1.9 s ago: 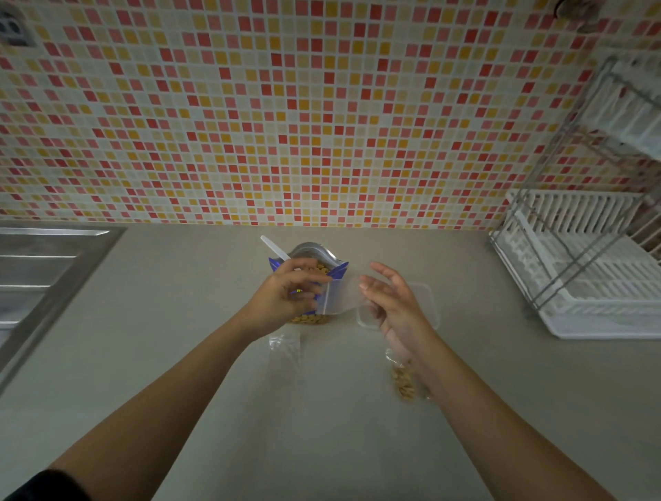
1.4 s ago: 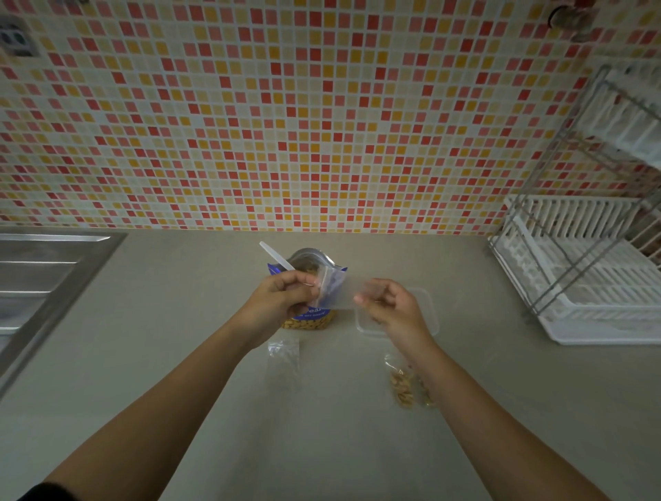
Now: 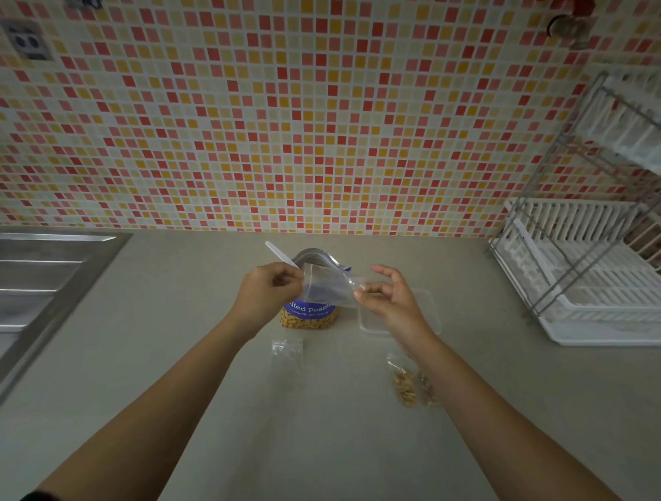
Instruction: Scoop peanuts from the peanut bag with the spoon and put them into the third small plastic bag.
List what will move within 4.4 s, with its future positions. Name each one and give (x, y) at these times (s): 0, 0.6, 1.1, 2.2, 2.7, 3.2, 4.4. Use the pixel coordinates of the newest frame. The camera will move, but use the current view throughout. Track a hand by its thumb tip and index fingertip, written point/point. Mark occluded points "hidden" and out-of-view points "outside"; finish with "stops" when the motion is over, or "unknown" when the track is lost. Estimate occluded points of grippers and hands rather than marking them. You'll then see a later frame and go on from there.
white plastic spoon: (281, 255) (281, 255) hidden (300, 239) (289, 257) (284, 256) (282, 227)
small clear plastic bag: (329, 286) (329, 274) (325, 266) (342, 267) (341, 266) (344, 265) (329, 258)
left hand: (296, 282)/(303, 280) (295, 261)/(302, 259) (306, 257)/(309, 258) (298, 235)/(298, 241) (284, 252)/(284, 262) (266, 248)/(272, 255) (259, 208)/(264, 214)
right hand: (355, 292)/(368, 268) (360, 265)/(375, 247) (309, 284)/(320, 243) (327, 270)/(337, 259) (328, 270)/(338, 257) (328, 271)/(341, 253) (307, 264)/(322, 246)

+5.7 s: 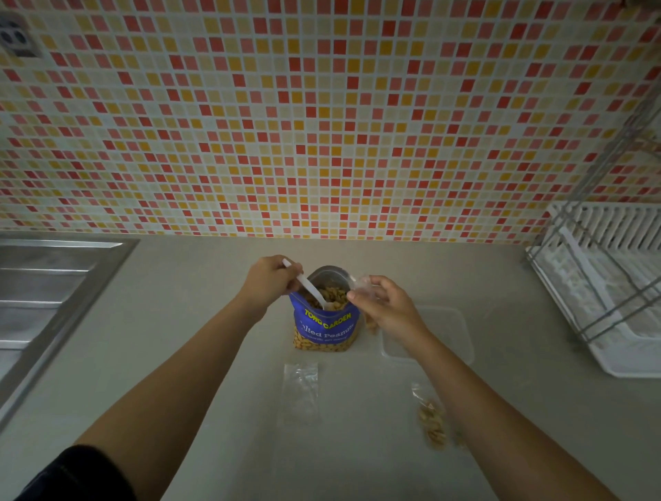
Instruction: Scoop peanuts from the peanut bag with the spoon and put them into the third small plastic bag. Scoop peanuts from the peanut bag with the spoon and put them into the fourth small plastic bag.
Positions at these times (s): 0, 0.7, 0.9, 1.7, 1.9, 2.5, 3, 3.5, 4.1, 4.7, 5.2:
white plastic spoon: (309, 286) (291, 276) (288, 267) (302, 223) (305, 266) (293, 285) stops
small clear plastic bag: (368, 294) (361, 292) (354, 292) (349, 283) (363, 292) (371, 316) (389, 384) (398, 419) (394, 422) stops
left hand: (293, 265)/(300, 273) (263, 257)/(271, 263) (259, 248)/(265, 253) (283, 188)/(288, 201) (285, 232)/(291, 242) (343, 306)/(347, 297) (380, 396)/(384, 401) (388, 427)/(387, 402) (286, 385)/(288, 365) (287, 386)/(290, 377) (286, 382)/(286, 379)
right hand: (349, 293)/(361, 278) (343, 301)/(359, 270) (339, 303)/(353, 273) (331, 282)/(351, 266) (346, 279)/(367, 277) (362, 288)/(384, 299) (400, 359)/(398, 356) (409, 392)/(409, 393) (321, 404)/(327, 381) (307, 411)/(320, 376) (306, 414)/(317, 384)

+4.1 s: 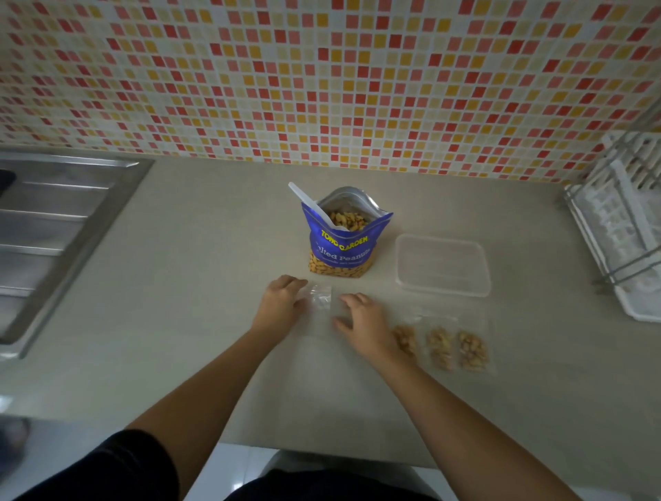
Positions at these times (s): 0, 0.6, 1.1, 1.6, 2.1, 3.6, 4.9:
small clear plastic bag: (315, 306) (314, 312) (313, 310) (317, 294) (338, 287) (360, 285) (377, 229)
left hand: (300, 303)/(303, 286) (301, 304)/(304, 297) (301, 300)/(300, 298) (307, 277)/(307, 279) (321, 282)/(327, 273) (345, 276)/(347, 275) (316, 193)/(318, 204)
right hand: (334, 321)/(340, 302) (320, 327)/(333, 298) (319, 330)/(330, 305) (333, 301)/(336, 299) (356, 288)/(360, 281) (346, 296)/(358, 261) (358, 237)/(373, 214)

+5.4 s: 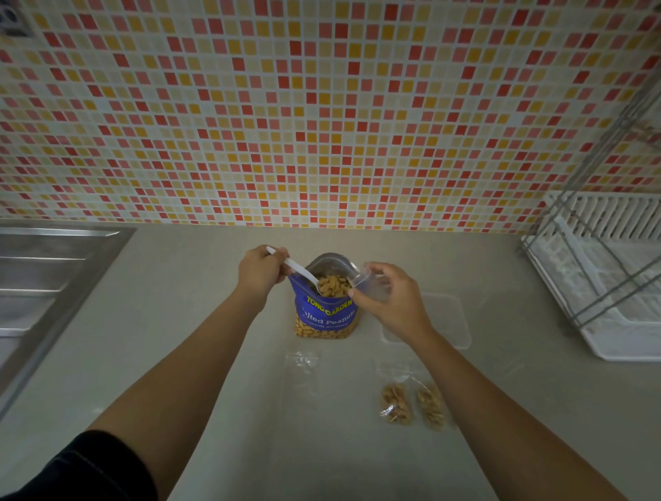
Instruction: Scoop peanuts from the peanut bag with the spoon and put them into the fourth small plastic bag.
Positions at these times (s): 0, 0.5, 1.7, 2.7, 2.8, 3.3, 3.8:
white plastic spoon: (302, 271) (295, 266) (305, 218) (302, 275) (306, 277) (296, 269) (292, 244)
small clear plastic bag: (372, 285) (362, 280) (350, 265) (363, 280) (364, 281) (363, 278) (355, 276)
left hand: (280, 250)/(287, 256) (271, 244)/(278, 252) (282, 194)/(288, 203) (296, 255)/(300, 265) (295, 255)/(299, 265) (271, 249)/(277, 256) (262, 222)/(269, 225)
right hand: (350, 293)/(363, 266) (344, 291)/(358, 259) (335, 268)/(350, 250) (343, 282)/(353, 259) (344, 285)/(356, 256) (346, 287)/(361, 253) (337, 289)/(353, 255)

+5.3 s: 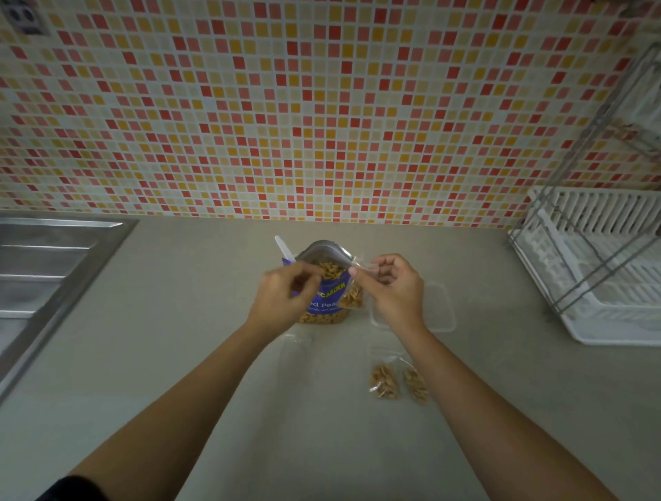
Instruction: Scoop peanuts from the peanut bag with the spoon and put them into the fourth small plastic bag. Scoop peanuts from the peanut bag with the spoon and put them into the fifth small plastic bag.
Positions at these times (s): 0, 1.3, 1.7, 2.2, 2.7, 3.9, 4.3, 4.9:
small clear plastic bag: (356, 286) (353, 375) stops
small clear plastic bag: (295, 351) (295, 351) (295, 351) (295, 355) (308, 303) (333, 287) stops
left hand: (321, 283)/(323, 276) (336, 373)/(340, 360) (282, 347)/(285, 330) (289, 340)/(291, 338) (288, 296)/(298, 301) (306, 283)/(315, 274) (305, 281)/(315, 278) (318, 282)/(314, 263)
right hand: (351, 271)/(371, 267) (367, 356)/(367, 341) (310, 359)/(320, 337) (300, 370)/(314, 348) (326, 316)/(328, 310) (359, 287)/(370, 261) (363, 287)/(374, 259) (317, 302)/(327, 264)

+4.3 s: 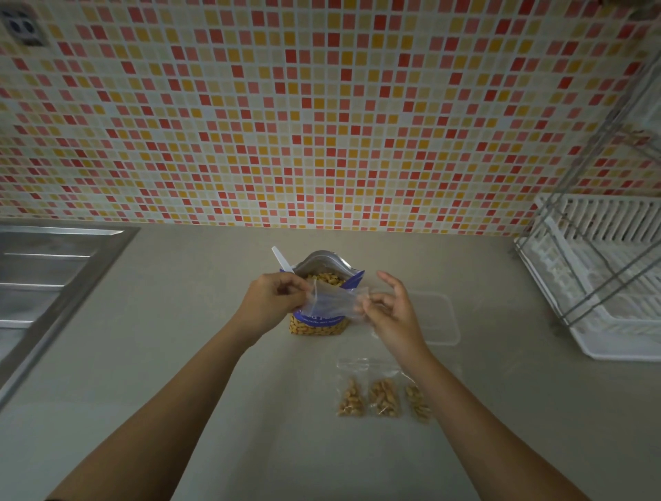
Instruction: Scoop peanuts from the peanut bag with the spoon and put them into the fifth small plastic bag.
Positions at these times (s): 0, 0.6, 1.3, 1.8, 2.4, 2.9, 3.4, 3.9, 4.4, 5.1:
white plastic spoon: (282, 260) (282, 260) (290, 268) (300, 262) (293, 275) (286, 255) (307, 226) (296, 269) (299, 277) (285, 262)
small clear plastic bag: (335, 302) (333, 304) (349, 282) (351, 280) (349, 282) (343, 274) (333, 257) (344, 267) (347, 268) (346, 271)
left hand: (302, 295)/(311, 292) (315, 295)/(311, 276) (291, 249)/(285, 265) (303, 256)/(305, 259) (274, 252)/(282, 263) (256, 233)/(265, 239) (297, 195)/(293, 211) (291, 247)/(291, 257) (281, 252)/(288, 265) (252, 244)/(261, 250)
right hand: (361, 301)/(374, 272) (313, 317)/(325, 277) (330, 288)/(344, 268) (335, 288)/(345, 272) (332, 290)/(344, 274) (330, 284)/(343, 254) (313, 261)/(332, 242) (329, 266)/(349, 249) (331, 268)/(350, 253) (330, 281)/(346, 255)

